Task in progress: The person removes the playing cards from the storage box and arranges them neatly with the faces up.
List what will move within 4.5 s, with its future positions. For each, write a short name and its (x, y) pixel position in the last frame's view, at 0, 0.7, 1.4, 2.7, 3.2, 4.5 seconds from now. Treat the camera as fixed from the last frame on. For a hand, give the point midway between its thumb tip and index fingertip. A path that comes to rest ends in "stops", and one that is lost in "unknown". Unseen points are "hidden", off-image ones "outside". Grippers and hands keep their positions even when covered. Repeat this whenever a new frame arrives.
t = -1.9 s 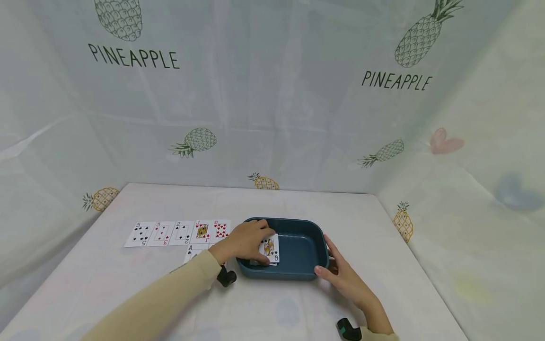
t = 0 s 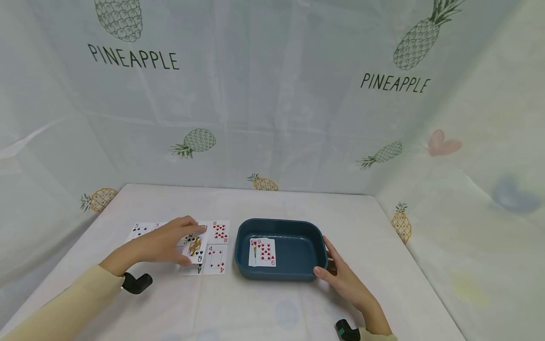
black queen playing card: (195, 246) (172, 258) stops
left hand: (197, 251) (172, 265) (172, 267) (175, 263) (213, 236) (270, 256)

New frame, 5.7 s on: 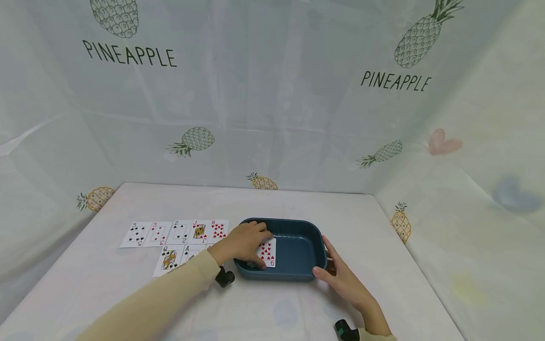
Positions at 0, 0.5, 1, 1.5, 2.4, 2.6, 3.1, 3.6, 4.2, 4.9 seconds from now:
nine of hearts playing card: (267, 252) (267, 250) (268, 245) (258, 236) (207, 234) (197, 236) (165, 249) (146, 256) (146, 260) (147, 261)
left hand: (270, 256) (271, 254) (272, 247) (261, 239) (211, 237) (199, 239) (165, 252) (146, 263) (146, 269) (147, 268)

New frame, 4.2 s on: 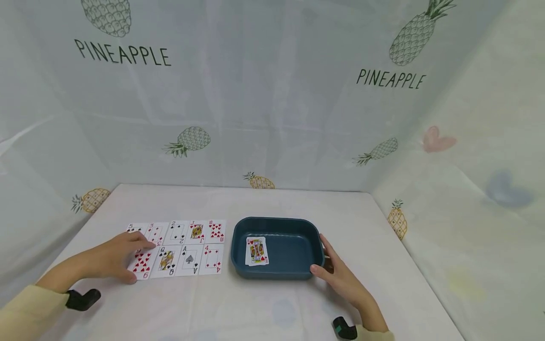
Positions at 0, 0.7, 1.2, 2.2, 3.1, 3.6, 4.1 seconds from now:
left hand: (142, 270) (144, 270) (164, 249) (252, 245) (261, 254) (265, 252) (267, 251)

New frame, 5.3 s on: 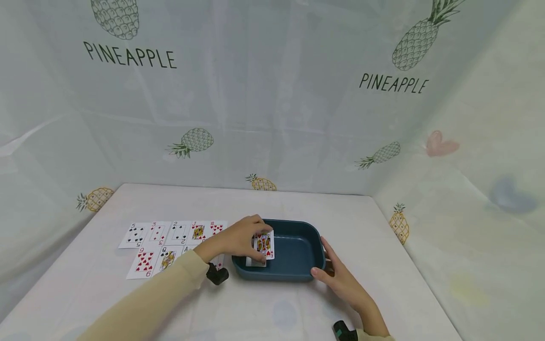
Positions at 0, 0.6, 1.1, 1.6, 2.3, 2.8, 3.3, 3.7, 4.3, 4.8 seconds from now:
king of hearts playing card: (264, 244) (244, 234) (214, 240) (175, 247) (120, 260) (116, 264) stops
left hand: (270, 248) (250, 238) (219, 244) (179, 251) (122, 266) (116, 272) (121, 271) (121, 271) (145, 247) (192, 227)

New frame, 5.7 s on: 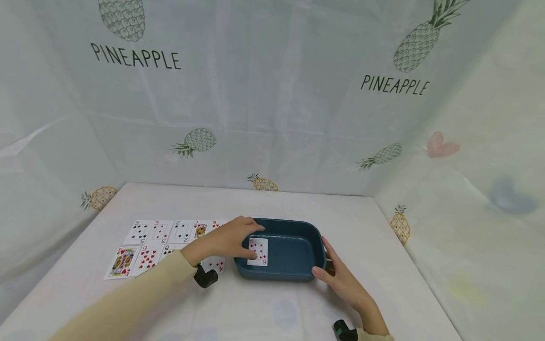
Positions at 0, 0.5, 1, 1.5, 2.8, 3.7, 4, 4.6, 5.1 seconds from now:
six of diamonds playing card: (258, 251) (260, 251) (261, 251) (263, 252) (266, 244) (232, 233) (213, 234) (159, 244) (118, 253)
left hand: (260, 246) (265, 254) (263, 257) (267, 257) (272, 248) (237, 236) (218, 238) (162, 249) (119, 260)

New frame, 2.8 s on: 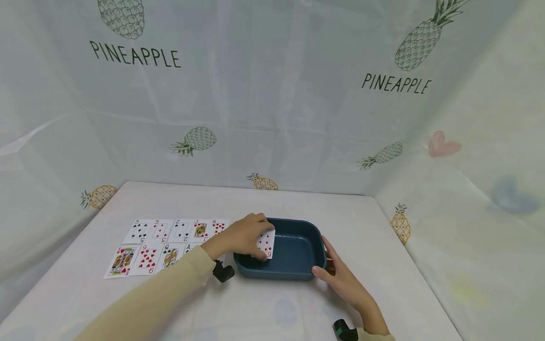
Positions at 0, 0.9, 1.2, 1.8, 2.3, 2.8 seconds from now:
six of diamonds playing card: (266, 243) (232, 232) (213, 234) (158, 244) (118, 252) (97, 261)
left hand: (272, 247) (237, 235) (218, 237) (162, 248) (119, 260) (100, 266)

